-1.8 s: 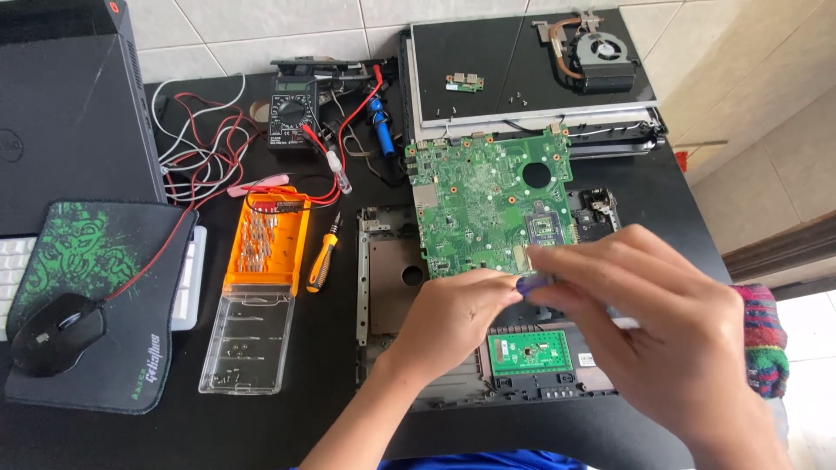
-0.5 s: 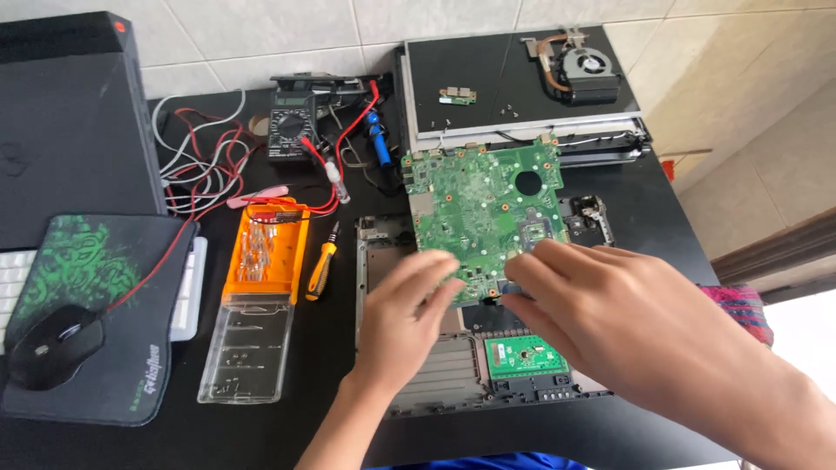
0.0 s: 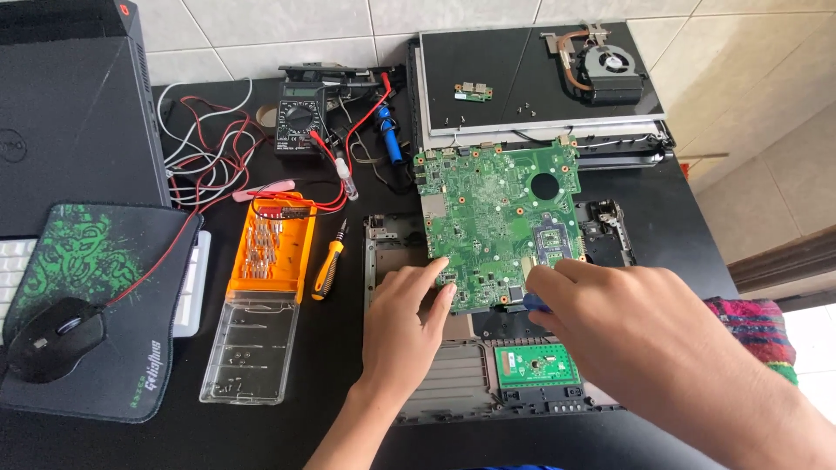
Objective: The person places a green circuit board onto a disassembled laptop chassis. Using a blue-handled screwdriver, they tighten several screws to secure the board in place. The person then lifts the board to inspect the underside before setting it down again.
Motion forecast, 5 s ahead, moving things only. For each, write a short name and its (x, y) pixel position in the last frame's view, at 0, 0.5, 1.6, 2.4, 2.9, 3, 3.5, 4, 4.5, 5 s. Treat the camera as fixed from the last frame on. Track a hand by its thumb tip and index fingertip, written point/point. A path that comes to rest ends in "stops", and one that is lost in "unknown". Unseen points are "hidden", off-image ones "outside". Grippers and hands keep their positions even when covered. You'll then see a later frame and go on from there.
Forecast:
blue-handled screwdriver: (533, 302) (532, 309) (558, 306) (551, 306) (564, 306) (564, 308) (431, 311) (267, 333) (245, 333) (258, 334)
left hand: (450, 288)/(446, 259) (452, 289)/(448, 261) (451, 290)/(447, 261) (449, 293)/(447, 261) (448, 293)/(447, 263) (448, 293)/(447, 263) (436, 298)/(440, 262) (438, 297)/(433, 255) (432, 286)/(435, 264) (445, 303)/(439, 258)
right hand: (543, 319)/(564, 312) (544, 333)/(564, 326) (538, 312)/(584, 326) (551, 319)/(553, 306) (531, 306)/(570, 305) (534, 312)/(571, 306) (418, 322)/(433, 301) (259, 340)/(275, 320) (233, 343)/(248, 325) (254, 342)/(268, 321)

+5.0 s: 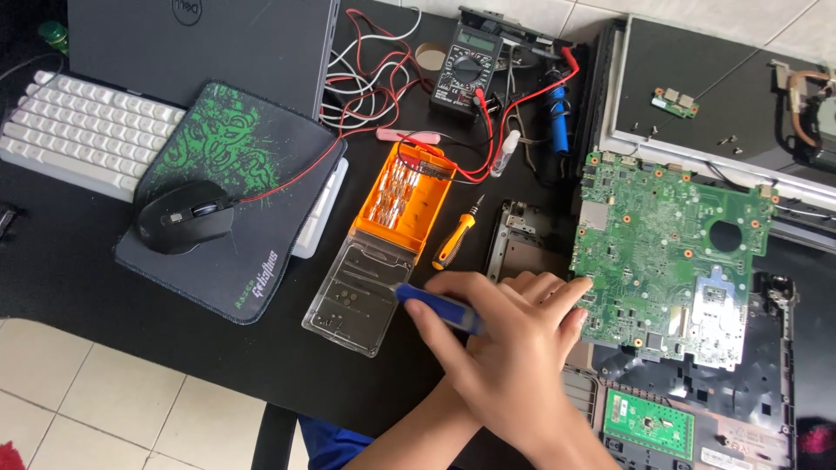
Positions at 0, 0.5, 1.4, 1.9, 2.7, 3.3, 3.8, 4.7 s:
blue-handled screwdriver: (421, 299) (684, 363) (728, 403) (717, 398) (721, 425) (735, 429) (726, 422) (807, 439)
left hand: (579, 325)/(584, 275) (586, 309)/(594, 278) (621, 346)/(626, 319) (607, 341)/(614, 328) (596, 372)/(598, 368) (602, 366)/(604, 355) (601, 363)/(605, 354) (636, 391)/(630, 387)
right hand: (418, 307)/(431, 289) (680, 359)/(689, 365) (746, 405)/(738, 409) (732, 401)/(727, 406) (724, 439)/(726, 431) (739, 443)/(749, 436) (725, 433)/(731, 430) (784, 444)/outside

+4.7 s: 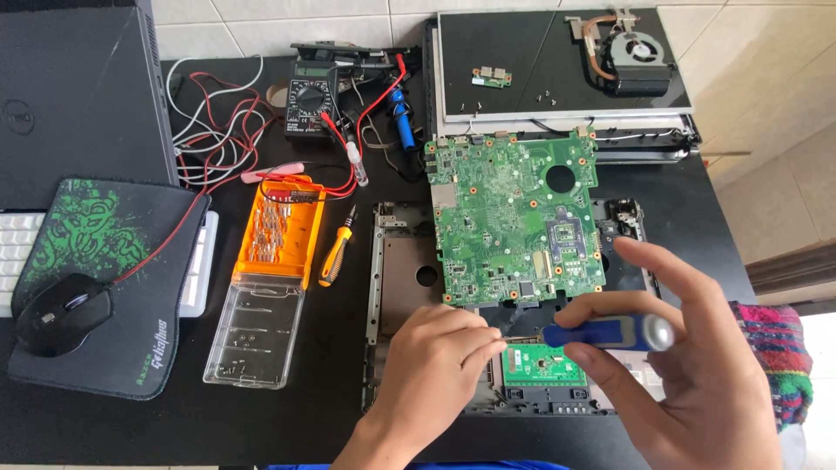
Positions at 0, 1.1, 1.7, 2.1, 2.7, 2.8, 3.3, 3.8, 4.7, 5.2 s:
blue-handled screwdriver: (585, 334) (606, 270) (609, 273) (616, 280) (612, 295) (605, 296) (612, 294) (597, 311) (618, 297) (612, 306)
left hand: (501, 340)/(498, 339) (573, 293)/(583, 285) (570, 292)/(581, 282) (569, 298)/(570, 297) (564, 301)/(567, 306) (555, 301)/(570, 307) (555, 305)/(570, 306) (496, 282)/(499, 249) stops
right hand: (575, 345)/(612, 249) (576, 286)/(588, 233) (581, 286)/(592, 243) (563, 307)/(617, 236) (597, 328)/(611, 246) (625, 323)/(608, 260) (619, 300)/(633, 276) (588, 335)/(598, 312) (583, 298)/(609, 312) (594, 316)/(604, 304)

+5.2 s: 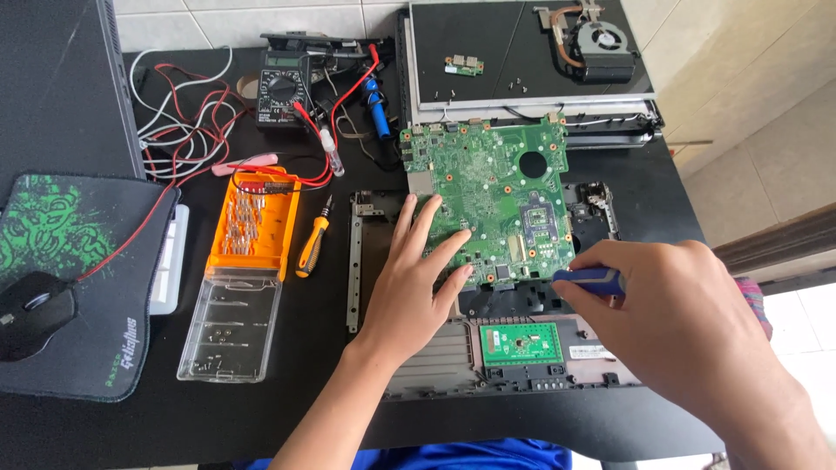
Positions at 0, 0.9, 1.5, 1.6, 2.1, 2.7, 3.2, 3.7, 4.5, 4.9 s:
blue-handled screwdriver: (581, 278) (608, 284) (587, 295) (595, 295) (601, 285) (683, 234) (642, 239) stops
left hand: (467, 265)/(471, 233) (466, 266)/(470, 233) (466, 265)/(471, 231) (466, 265)/(470, 231) (465, 264)/(469, 231) (465, 263)/(463, 223) (441, 245)/(422, 199) (425, 242)/(401, 200) (415, 244)/(418, 251) (412, 243)/(418, 244)
right hand: (565, 289)/(575, 278) (569, 270)/(587, 295) (566, 293)/(573, 295) (567, 286)/(577, 302) (569, 272)/(578, 291) (681, 238)/(688, 228) (646, 244)/(647, 242) (556, 244)/(576, 212) (580, 244)/(583, 209) (568, 251)/(563, 222)

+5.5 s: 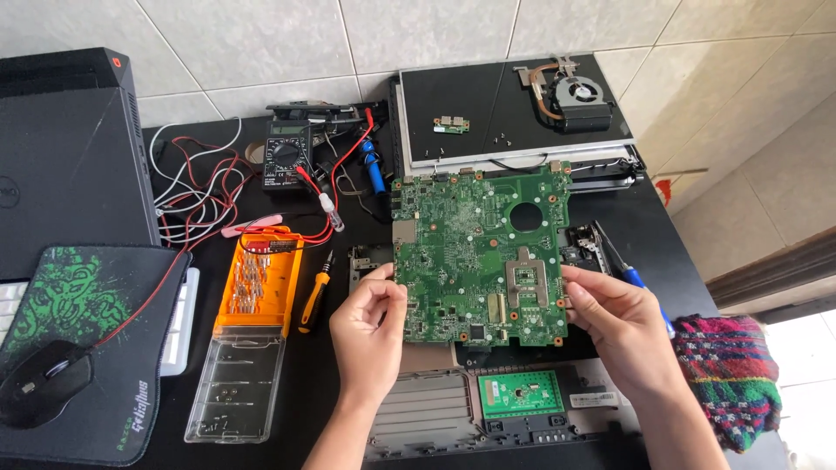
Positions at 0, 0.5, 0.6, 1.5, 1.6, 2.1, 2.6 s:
green laptop motherboard: (481, 257) (485, 260) (489, 266) (471, 311) (470, 313) (462, 319) (478, 324)
left hand: (404, 294)/(406, 299) (409, 298)/(404, 304) (411, 298)/(404, 303) (387, 364)/(386, 350) (386, 368)/(386, 355) (381, 367)/(381, 357) (395, 373)/(393, 350)
right hand: (572, 294)/(563, 272) (565, 291)/(558, 275) (564, 293)/(561, 268) (572, 329)/(559, 304) (570, 330)/(555, 305) (556, 325)/(539, 305) (565, 333)/(556, 316)

